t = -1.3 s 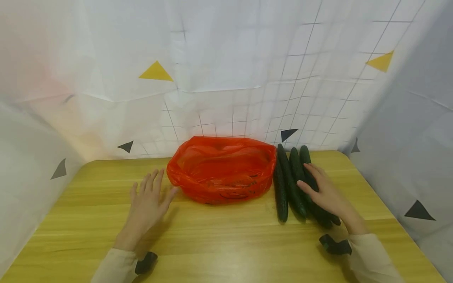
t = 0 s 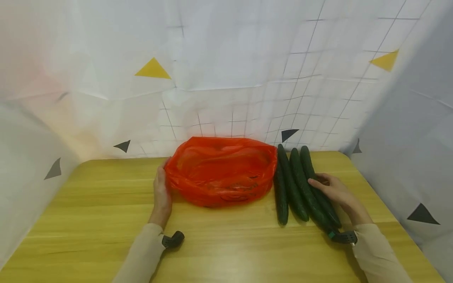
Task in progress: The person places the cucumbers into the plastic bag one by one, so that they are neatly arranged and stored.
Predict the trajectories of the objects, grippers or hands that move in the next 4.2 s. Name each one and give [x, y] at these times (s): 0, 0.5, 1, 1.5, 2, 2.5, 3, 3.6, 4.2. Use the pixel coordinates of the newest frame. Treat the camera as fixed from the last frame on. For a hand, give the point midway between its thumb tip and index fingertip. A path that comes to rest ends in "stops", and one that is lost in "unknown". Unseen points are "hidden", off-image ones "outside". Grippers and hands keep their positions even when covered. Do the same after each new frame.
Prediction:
straight dark green cucumber: [317, 186] [319, 187] [330, 178] [337, 161] [331, 153] [323, 145] [313, 142] [298, 136] [281, 134]
right hand: [317, 177] [322, 176] [337, 168] [347, 157] [342, 149] [330, 143] [321, 142] [305, 136] [283, 140]

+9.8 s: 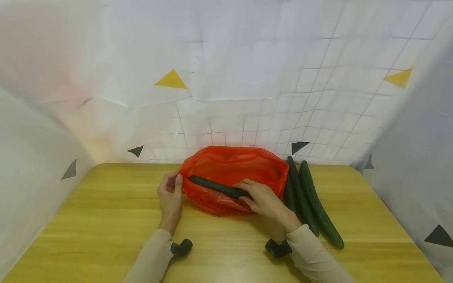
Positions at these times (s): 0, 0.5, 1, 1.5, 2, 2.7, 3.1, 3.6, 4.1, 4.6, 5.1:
straight dark green cucumber: [227, 190] [228, 193] [228, 195] [229, 199] stops
right hand: [241, 193] [241, 195] [240, 196] [240, 199] [240, 200] [245, 196] [258, 186] [281, 174] [299, 168] [309, 170] [314, 172]

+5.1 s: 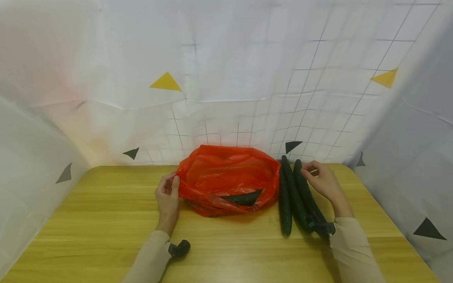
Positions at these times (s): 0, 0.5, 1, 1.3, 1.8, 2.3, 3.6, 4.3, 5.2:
curved dark green cucumber: [310, 202] [310, 202] [310, 202] [311, 203] [310, 203] [311, 202] [309, 176] [317, 157] [322, 148]
right hand: [307, 170] [311, 174] [307, 180] [306, 182] [306, 182] [307, 181] [317, 157] [326, 147] [331, 142]

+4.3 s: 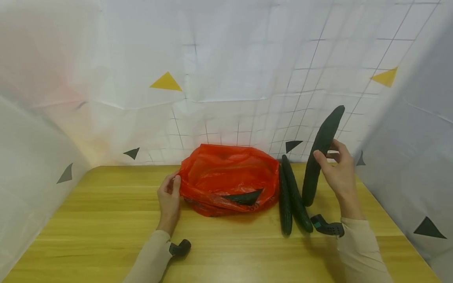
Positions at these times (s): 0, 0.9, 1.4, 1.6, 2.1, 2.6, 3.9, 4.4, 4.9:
curved dark green cucumber: [317, 156] [323, 147] [322, 142] [321, 142] [316, 143] [297, 148] [276, 155] [268, 159] [263, 164]
right hand: [326, 146] [331, 141] [326, 141] [325, 141] [323, 141] [303, 146] [281, 154] [274, 157] [267, 162]

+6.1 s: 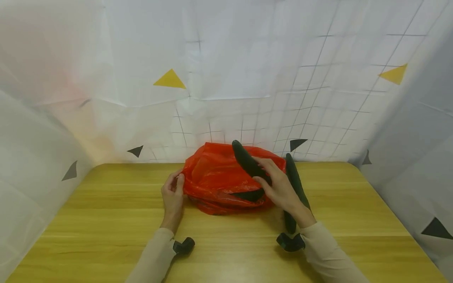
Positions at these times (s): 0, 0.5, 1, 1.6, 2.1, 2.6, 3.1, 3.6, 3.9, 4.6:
curved dark green cucumber: [258, 171] [254, 172] [247, 175] [242, 177] [238, 182] [236, 186] [236, 189] stops
right hand: [257, 169] [254, 171] [248, 174] [245, 177] [241, 182] [239, 185] [239, 187] [239, 189] [239, 190] [242, 187]

